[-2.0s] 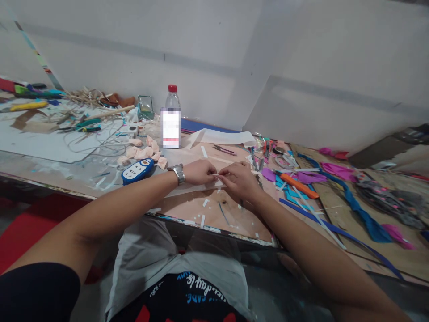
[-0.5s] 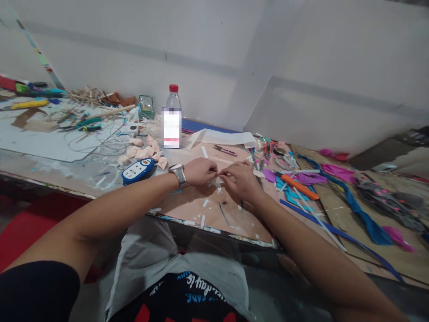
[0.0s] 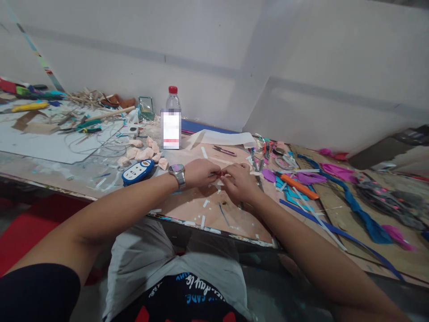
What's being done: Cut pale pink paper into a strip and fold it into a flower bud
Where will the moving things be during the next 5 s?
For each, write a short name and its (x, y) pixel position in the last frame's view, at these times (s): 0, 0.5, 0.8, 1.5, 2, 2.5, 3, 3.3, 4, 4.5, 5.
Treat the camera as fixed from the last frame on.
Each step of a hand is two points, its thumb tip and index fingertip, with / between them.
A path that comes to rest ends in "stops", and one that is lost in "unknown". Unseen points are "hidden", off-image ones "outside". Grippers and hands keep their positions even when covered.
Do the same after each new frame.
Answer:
pale pink paper strip: (219, 178) (220, 177) (221, 177) (219, 178) (220, 177) (217, 184) (213, 186) (203, 188) (199, 191) (194, 191) (194, 191)
left hand: (218, 176)/(217, 179) (223, 175)/(218, 177) (221, 174)/(217, 176) (218, 178)/(214, 180) (222, 178)/(216, 180) (216, 176)/(214, 180) (216, 178)/(214, 181) (216, 179)/(212, 183) (214, 181)/(212, 186) (214, 179)/(210, 187) (215, 178)/(215, 183)

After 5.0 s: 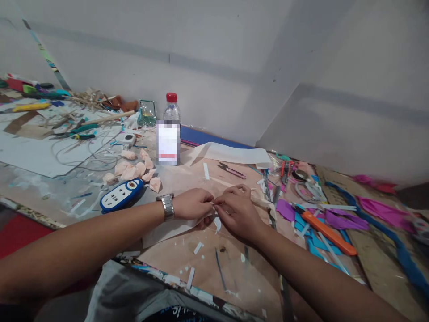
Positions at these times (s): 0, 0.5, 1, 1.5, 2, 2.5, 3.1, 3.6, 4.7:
pale pink paper strip: (184, 225) (186, 224) (186, 219) (185, 224) (185, 221) (179, 219) (212, 208) (213, 211) (210, 216)
left hand: (213, 211)/(212, 216) (210, 210)/(211, 213) (214, 203)/(208, 212) (216, 212)/(206, 217) (217, 206)/(208, 218) (213, 206)/(203, 211) (208, 208)/(206, 206) (210, 213)/(209, 207) (213, 212)/(206, 217)
right hand: (215, 203)/(214, 203) (218, 204)/(213, 204) (216, 206)/(213, 207) (217, 206)/(214, 207) (215, 206)/(213, 207) (215, 204)/(214, 205) (216, 203)/(216, 205) (218, 206)/(217, 207) (218, 209)/(218, 213)

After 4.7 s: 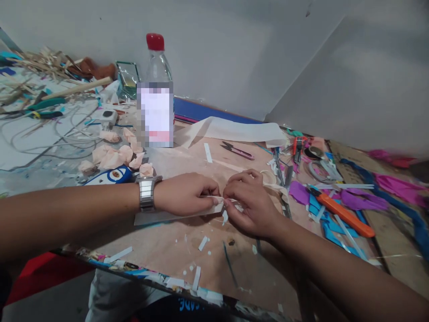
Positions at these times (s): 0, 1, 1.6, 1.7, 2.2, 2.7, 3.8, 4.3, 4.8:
pale pink paper strip: (216, 207) (193, 219) (200, 217) (200, 216) (197, 217) (197, 216) (179, 219) (214, 200) (213, 196)
left hand: (221, 203)/(212, 208) (219, 207)/(208, 210) (221, 207)/(207, 216) (222, 206)/(207, 215) (220, 206)/(207, 216) (219, 203)/(206, 217) (218, 205)/(210, 215) (214, 204)/(209, 210) (213, 199)/(209, 206)
right hand: (226, 199)/(226, 202) (221, 200)/(223, 204) (220, 203)/(222, 205) (219, 202)/(222, 205) (220, 201)/(220, 202) (219, 201)/(220, 202) (219, 203)/(219, 203) (213, 233)/(211, 230) (216, 225)/(210, 221)

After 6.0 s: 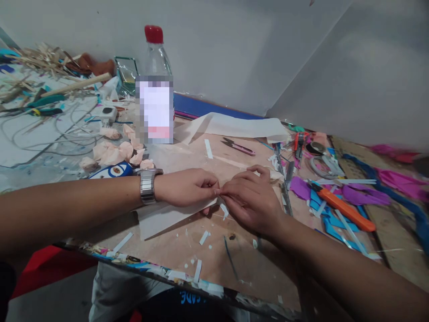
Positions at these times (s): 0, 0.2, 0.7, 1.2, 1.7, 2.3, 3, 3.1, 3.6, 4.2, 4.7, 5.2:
pale pink paper strip: (191, 209) (193, 207) (191, 209) (192, 205) (194, 210) (192, 206) (219, 195) (220, 196) stops
left hand: (225, 192)/(214, 206) (223, 194)/(213, 203) (222, 193)/(216, 206) (223, 191)/(216, 203) (229, 191)/(222, 207) (219, 191)/(214, 199) (221, 192)/(210, 192) (220, 192)/(209, 192) (220, 194)/(209, 193) (221, 202)/(214, 195) (218, 200)/(214, 192) (222, 200)/(215, 193)

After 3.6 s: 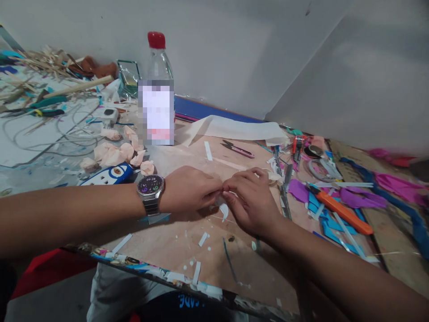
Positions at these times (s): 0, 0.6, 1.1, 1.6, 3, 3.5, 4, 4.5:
pale pink paper strip: (220, 199) (222, 198) (220, 198) (222, 199) (223, 182) stops
left hand: (219, 195)/(208, 195) (220, 204)/(213, 197) (217, 201)/(214, 194) (221, 202)/(214, 195) (219, 199)/(210, 198) (217, 201)/(210, 199) stops
right hand: (225, 191)/(225, 191) (227, 196)/(224, 195) (225, 194)/(224, 194) (226, 196)/(225, 196) (223, 199)/(221, 199) stops

